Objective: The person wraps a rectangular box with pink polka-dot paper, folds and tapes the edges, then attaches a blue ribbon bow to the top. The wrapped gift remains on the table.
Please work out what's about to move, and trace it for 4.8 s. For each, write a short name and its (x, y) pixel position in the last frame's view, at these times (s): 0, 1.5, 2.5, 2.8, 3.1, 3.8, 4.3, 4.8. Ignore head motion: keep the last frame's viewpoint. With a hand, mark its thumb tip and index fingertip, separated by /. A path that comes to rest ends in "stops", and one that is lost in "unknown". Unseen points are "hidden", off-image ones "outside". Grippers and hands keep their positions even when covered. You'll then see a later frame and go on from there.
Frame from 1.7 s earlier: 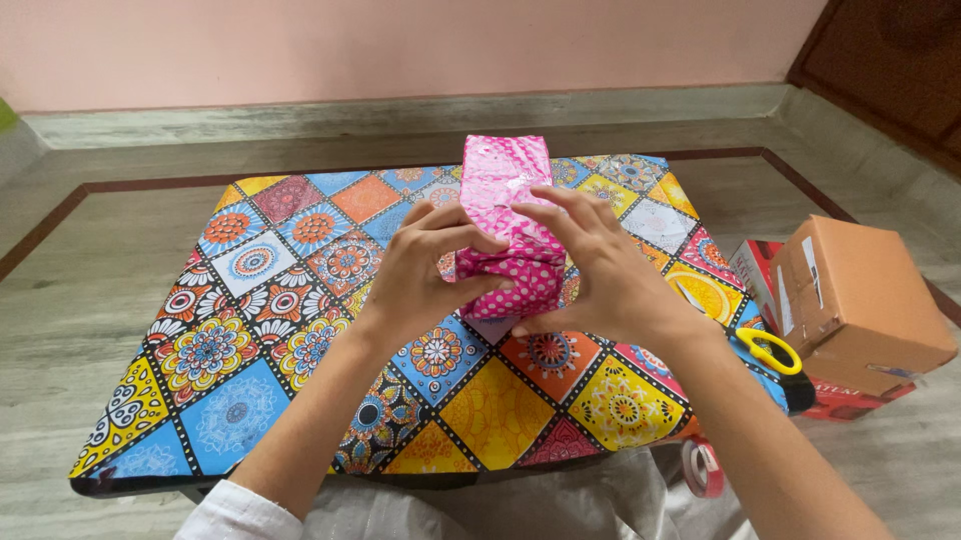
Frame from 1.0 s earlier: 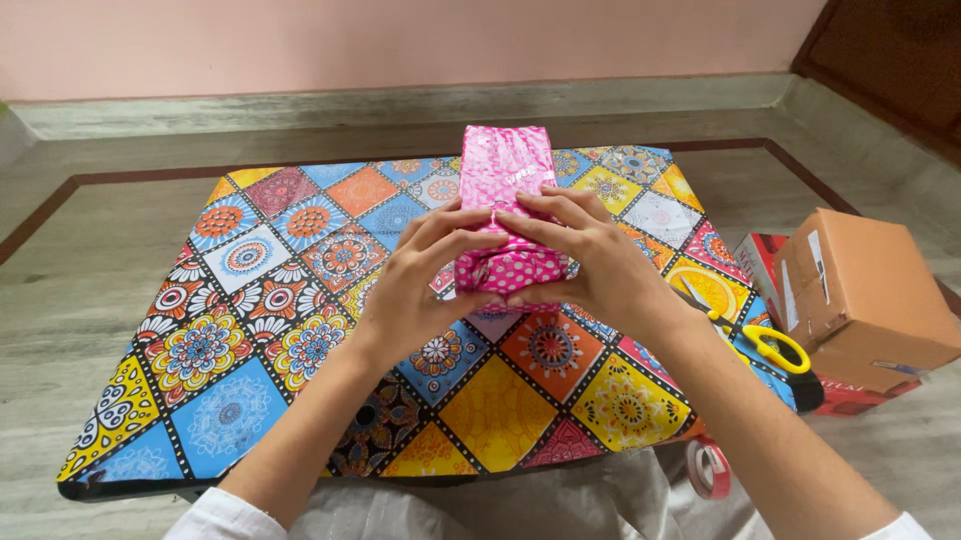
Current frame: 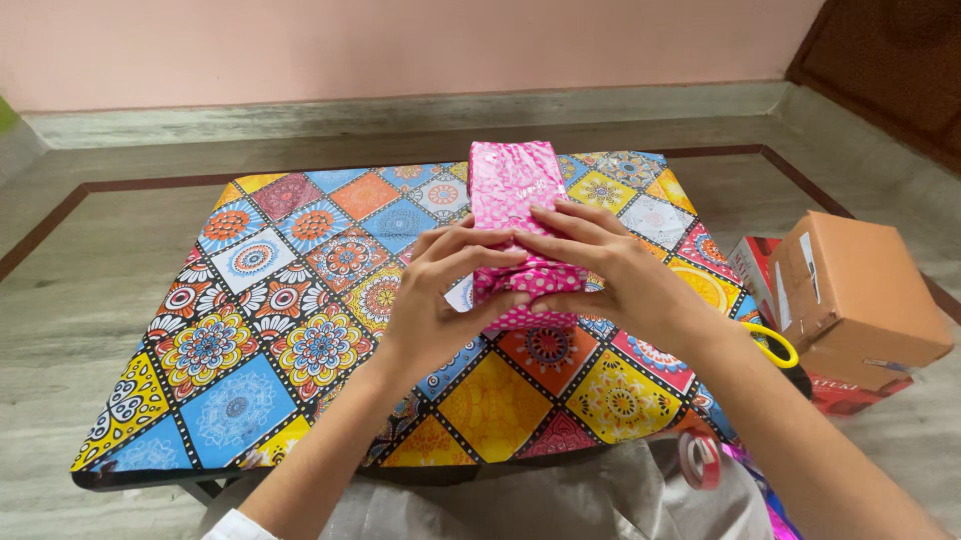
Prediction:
box wrapped in pink polka-dot paper: (522, 231) (579, 268) (577, 267) (574, 266) (575, 265) (566, 263) stops
small tape roll with red core: (698, 459) (705, 443) (767, 438) (730, 425) (686, 401) (684, 344) (664, 348) (677, 365)
left hand: (523, 297)/(518, 255) (593, 324)/(603, 301) (597, 326)/(604, 300) (594, 327)/(601, 301) (595, 329)/(602, 302) (582, 338)/(605, 333) (605, 346)/(604, 329) (605, 347)/(602, 330)
right hand: (544, 310)/(521, 231) (680, 442)/(731, 430) (728, 410)/(719, 402) (739, 389)/(712, 370) (701, 369)/(676, 348) (644, 346)/(652, 309) (634, 358)/(631, 313) (629, 368)/(650, 331)

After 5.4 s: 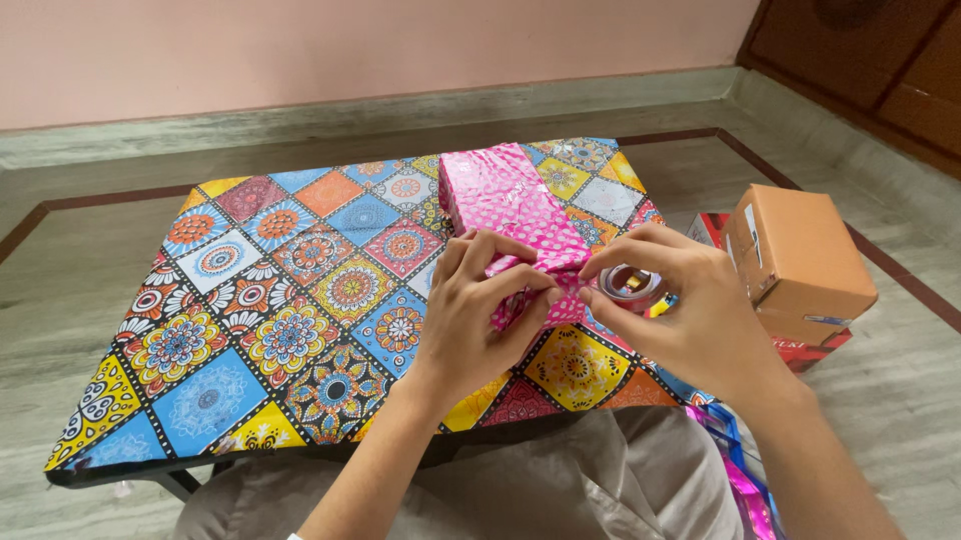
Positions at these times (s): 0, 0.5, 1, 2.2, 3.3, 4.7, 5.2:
small tape roll with red core: (631, 283) (624, 300) (643, 300) (576, 292) (575, 269) (542, 210) (540, 211)
left hand: (555, 298)/(545, 289) (546, 308)/(556, 288) (545, 300)/(545, 249) (524, 293)/(529, 271) (538, 298)/(521, 269) (535, 302)/(537, 190) (537, 302)/(538, 191)
right hand: (589, 300)/(586, 273) (583, 314)/(581, 291) (596, 308)/(600, 287) (552, 299)/(565, 286) (552, 311)/(554, 277) (666, 291)/(668, 258) (681, 333)/(687, 295)

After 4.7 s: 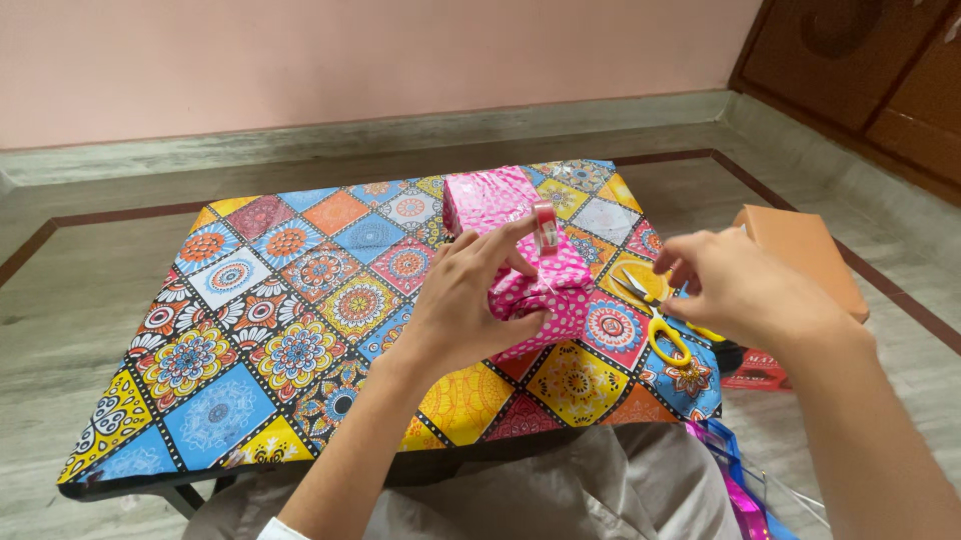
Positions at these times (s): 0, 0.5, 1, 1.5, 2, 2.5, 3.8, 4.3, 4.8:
yellow-handled scissors: (664, 315) (676, 315) (666, 292) (649, 280) (645, 278) (631, 275) (691, 281) (652, 333) (652, 333)
right hand: (666, 305)/(668, 273) (682, 346)/(687, 309) (676, 325)/(652, 283) (656, 296)/(625, 272) (658, 293)/(626, 275) (647, 287)/(617, 274) (691, 288)/(680, 271) (625, 282)/(624, 273) (559, 282)/(549, 266)

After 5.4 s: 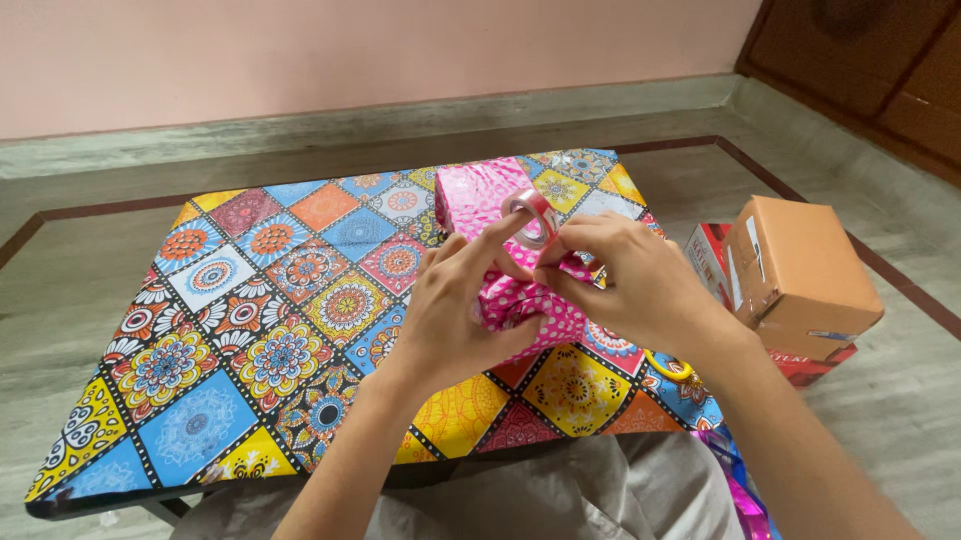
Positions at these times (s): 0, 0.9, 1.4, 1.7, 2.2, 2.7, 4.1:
small tape roll with red core: (530, 220) (523, 222) (522, 218) (523, 217) (519, 264) (516, 265) (644, 401)
left hand: (538, 321)/(529, 204) (535, 324)/(519, 208) (533, 324)/(516, 205) (544, 330)/(518, 203) (526, 290)/(499, 214) (527, 290)/(516, 264) (641, 445)/(631, 415)
right hand: (542, 282)/(549, 268) (538, 273)/(547, 259) (554, 250)/(542, 250) (553, 248)/(550, 253) (558, 282)/(561, 288) (566, 264)/(546, 242) (648, 370)/(642, 351)

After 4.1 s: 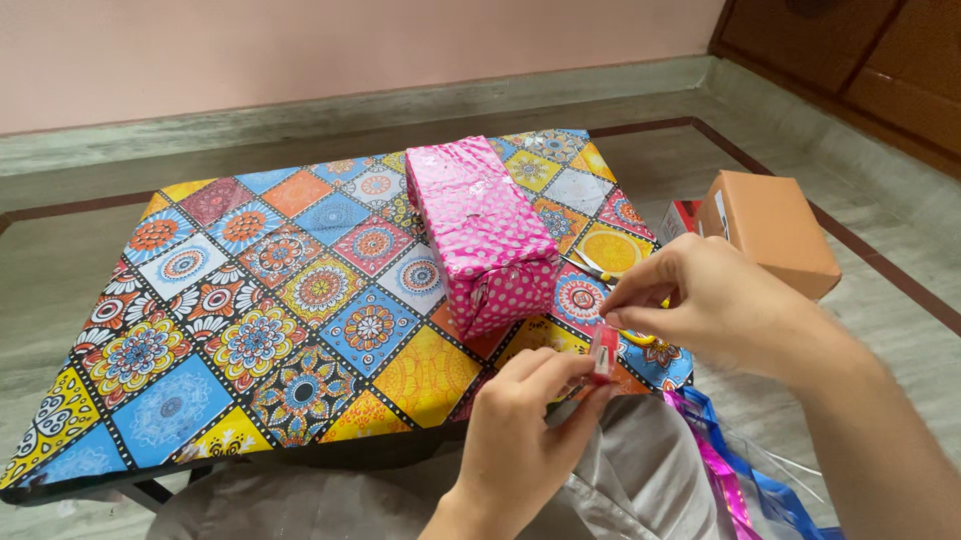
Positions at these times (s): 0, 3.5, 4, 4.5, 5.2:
box wrapped in pink polka-dot paper: (479, 234) (423, 231) (418, 229) (422, 232) (426, 224)
left hand: (602, 393)/(592, 366) (715, 535)/(703, 475) (572, 407)/(548, 352) (424, 246)/(369, 183) (411, 187)/(414, 153)
right hand: (609, 324)/(606, 309) (447, 250)/(447, 223) (454, 246)/(441, 223) (444, 233)/(470, 224) (433, 208)/(418, 190)

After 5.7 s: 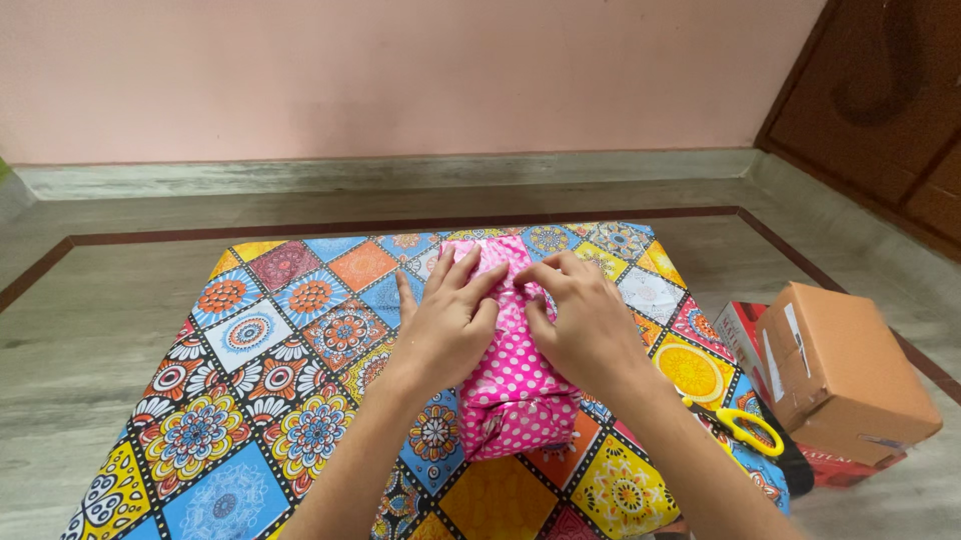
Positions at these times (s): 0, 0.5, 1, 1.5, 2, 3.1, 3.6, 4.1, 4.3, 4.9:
left hand: (488, 301)/(498, 264) (498, 294)/(456, 241) (494, 303)/(441, 256) (463, 290)/(455, 257) (524, 464)/(453, 333) (517, 484)/(491, 410) (787, 534)/(798, 450) outside outside outside
right hand: (530, 301)/(523, 283) (521, 288)/(531, 273) (530, 281)/(522, 253) (538, 270)/(500, 282) (564, 409)/(566, 326) (651, 456)/(642, 402) (939, 527)/(907, 474) outside/(932, 527) outside outside

